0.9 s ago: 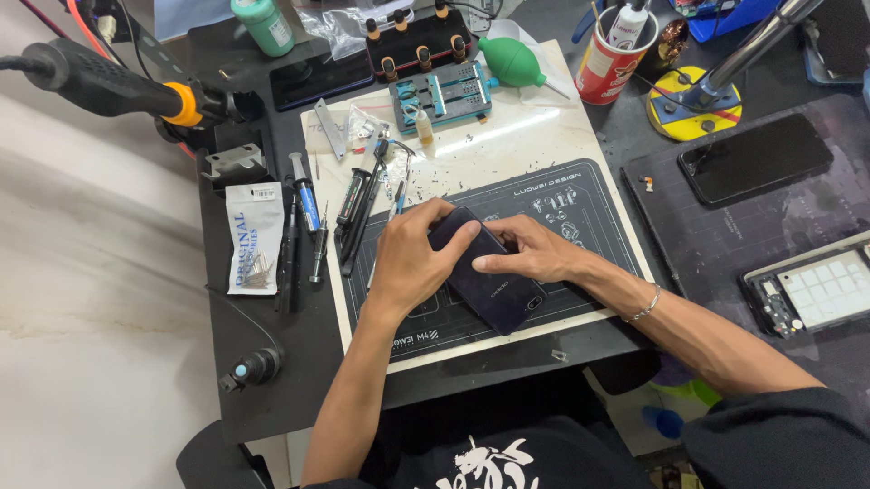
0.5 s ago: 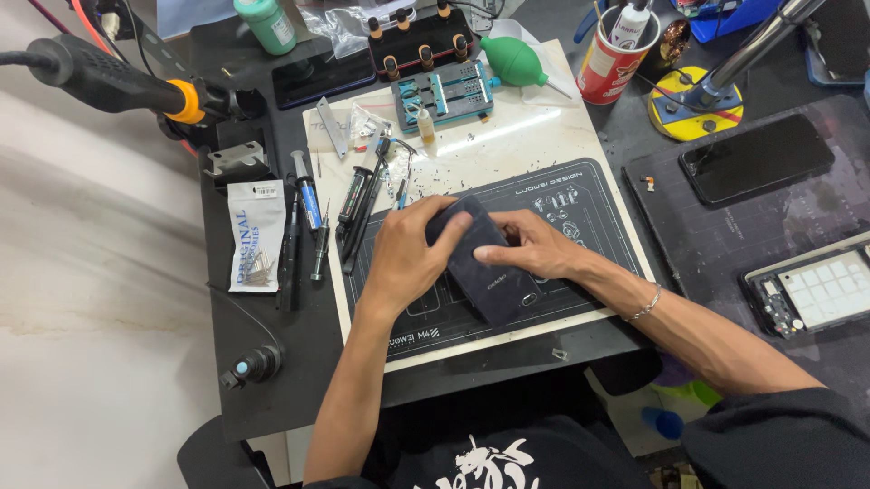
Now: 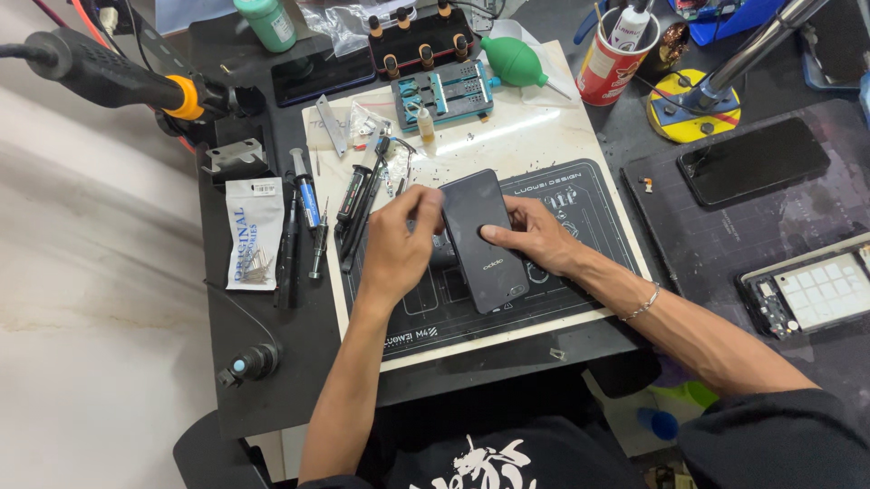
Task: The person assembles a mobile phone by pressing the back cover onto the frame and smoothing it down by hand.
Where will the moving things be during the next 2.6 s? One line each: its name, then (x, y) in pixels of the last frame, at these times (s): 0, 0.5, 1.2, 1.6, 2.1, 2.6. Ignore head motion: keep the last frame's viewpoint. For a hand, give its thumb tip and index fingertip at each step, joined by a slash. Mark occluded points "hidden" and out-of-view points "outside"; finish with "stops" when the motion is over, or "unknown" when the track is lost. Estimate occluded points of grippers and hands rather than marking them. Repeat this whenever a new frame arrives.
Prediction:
dark purple smartphone: (484, 240) (492, 211) (482, 194) (500, 228) (479, 221) (464, 237)
left hand: (437, 194)/(441, 207) (473, 229)/(458, 223) (427, 203)/(417, 198) (448, 224)/(438, 215) (431, 209)/(430, 182) (417, 195)/(423, 199)
right hand: (486, 233)/(474, 221) (495, 205)/(488, 194) (515, 199)/(487, 179) (504, 210)/(465, 237) (497, 218)/(480, 197) (480, 230)/(470, 221)

